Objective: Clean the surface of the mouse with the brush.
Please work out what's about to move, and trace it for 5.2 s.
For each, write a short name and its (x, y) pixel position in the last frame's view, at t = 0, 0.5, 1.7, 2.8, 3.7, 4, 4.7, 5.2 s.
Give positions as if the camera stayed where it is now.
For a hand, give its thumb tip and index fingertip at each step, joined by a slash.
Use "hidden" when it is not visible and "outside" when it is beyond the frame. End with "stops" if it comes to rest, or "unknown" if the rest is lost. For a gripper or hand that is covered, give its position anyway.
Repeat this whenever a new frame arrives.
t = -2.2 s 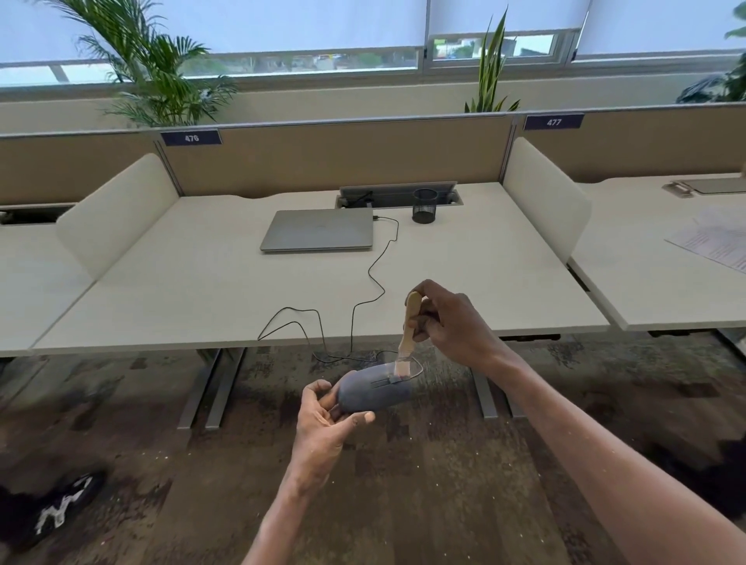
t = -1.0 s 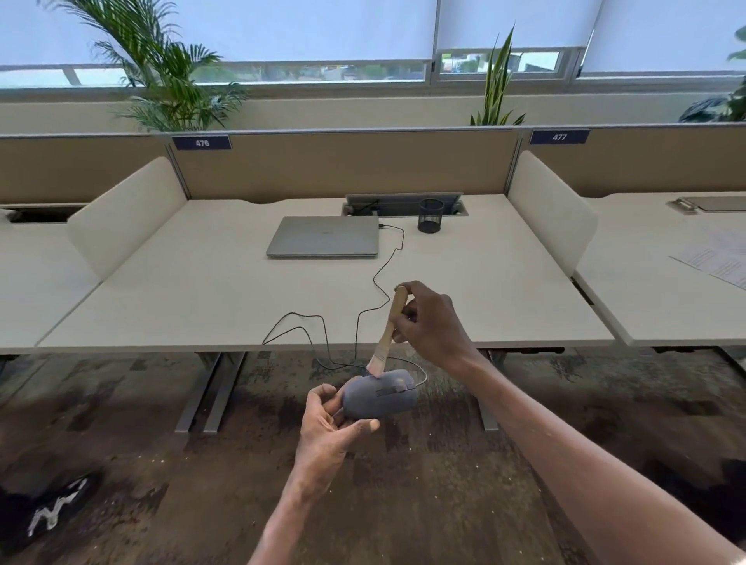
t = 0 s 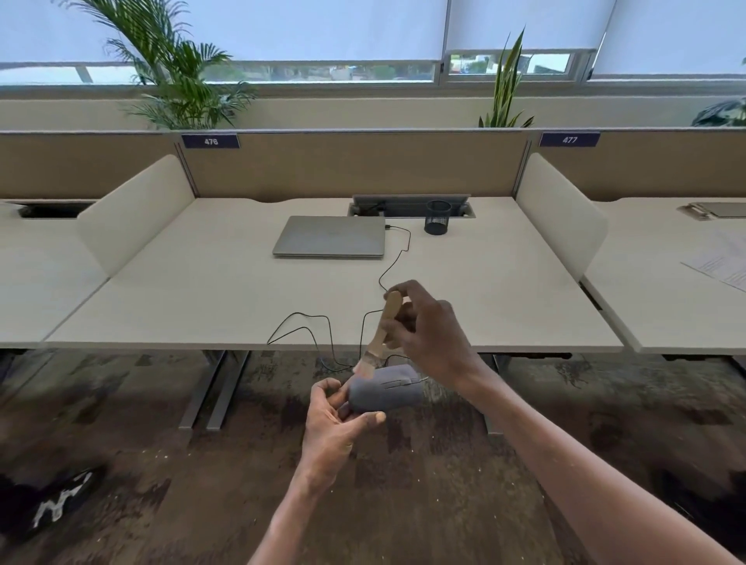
dark gray wired mouse: (385, 388) (382, 387) (371, 378) (367, 361) stops
small wooden-handled brush: (380, 335) (390, 332) (354, 359) (390, 343) (353, 316) (368, 303) (370, 314) (393, 310)
left hand: (381, 423)/(345, 386) (382, 419)/(341, 382) (380, 401)/(336, 366) (372, 392)/(332, 359) (373, 392)/(332, 362) (370, 393)/(329, 361) stops
right hand: (387, 322)/(387, 298) (392, 316)/(392, 297) (366, 348)/(354, 356) (398, 333)/(393, 321) (358, 301)/(360, 295) (375, 286)/(379, 283) (381, 298)/(374, 275) (413, 296)/(393, 282)

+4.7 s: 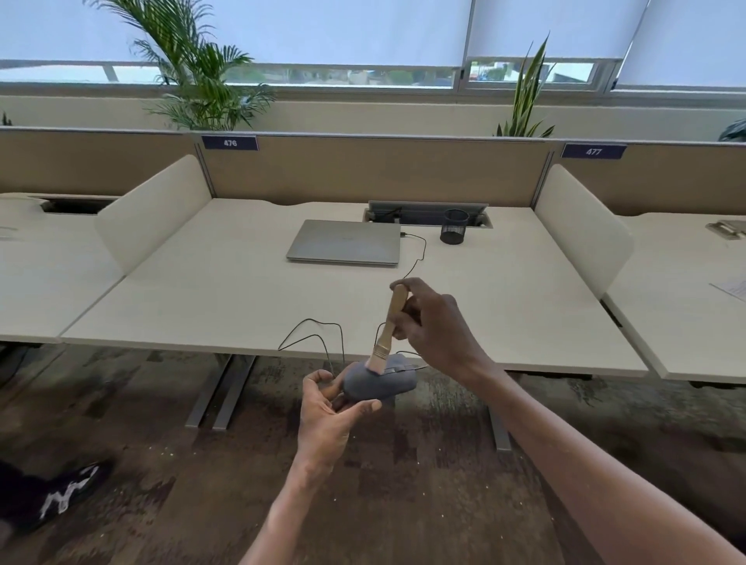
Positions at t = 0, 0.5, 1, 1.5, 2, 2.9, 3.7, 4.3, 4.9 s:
dark gray wired mouse: (379, 379) (380, 380) (382, 382) (383, 384) (380, 382) (378, 376) (378, 373) (381, 374) (422, 373)
small wooden-handled brush: (388, 330) (412, 327) (411, 331) (414, 321) (433, 324) (451, 347) (423, 389) (449, 404) (565, 402)
left hand: (377, 410)/(337, 375) (378, 410)/(337, 375) (380, 415)/(340, 377) (380, 417)/(340, 380) (378, 415)/(337, 378) (378, 407)/(337, 377) (380, 402)/(340, 360) (384, 401)/(355, 367) (433, 395)/(396, 377)
right hand: (400, 314)/(394, 290) (433, 313)/(413, 298) (440, 319)/(417, 306) (429, 311)/(419, 301) (449, 307)/(449, 300) (461, 333)/(474, 312) (444, 386)/(439, 374) (459, 411)/(446, 397) (561, 412)/(562, 398)

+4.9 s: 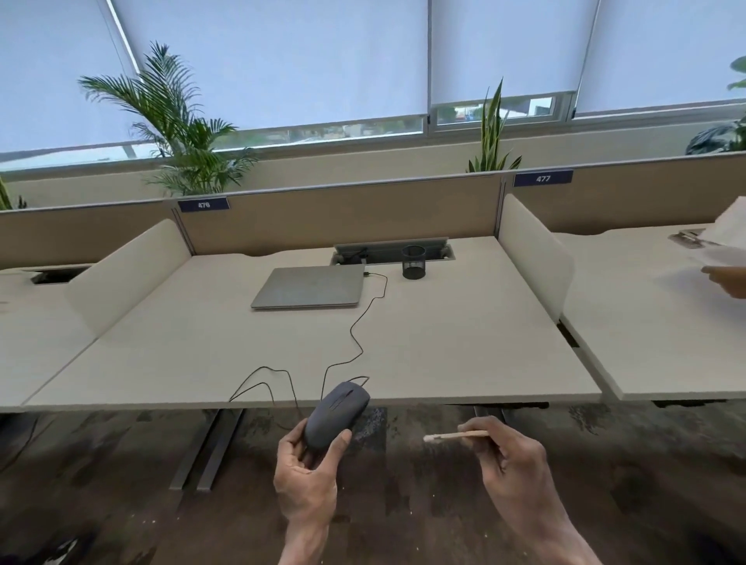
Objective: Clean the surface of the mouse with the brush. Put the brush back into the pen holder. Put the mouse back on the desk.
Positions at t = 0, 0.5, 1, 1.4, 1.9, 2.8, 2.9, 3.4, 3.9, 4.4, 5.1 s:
dark gray wired mouse: (337, 416) (367, 379) (374, 326) (379, 309) (392, 300) (401, 300) (401, 300) (398, 301) (399, 293) (404, 299) (412, 315)
small wooden-handled brush: (457, 436) (471, 392) (449, 316) (429, 281) (424, 248) (414, 250) (414, 253) (413, 257) (413, 247) stops
left hand: (346, 439)/(311, 421) (384, 389)/(344, 394) (387, 328)/(358, 336) (391, 313)/(366, 318) (404, 306)/(380, 306) (415, 308)/(392, 304) (416, 308)/(392, 303) (414, 309)/(389, 304) (412, 298)/(389, 298) (415, 304)/(395, 301) (421, 327)/(406, 320)
right hand: (468, 446)/(459, 432) (486, 407)/(477, 391) (462, 318)/(455, 309) (439, 280)/(434, 275) (431, 242)/(429, 241) (422, 241)/(414, 237) (421, 244)/(413, 240) (418, 245)/(414, 236) (417, 267)/(415, 269) (409, 296)/(413, 293) (417, 317)/(421, 319)

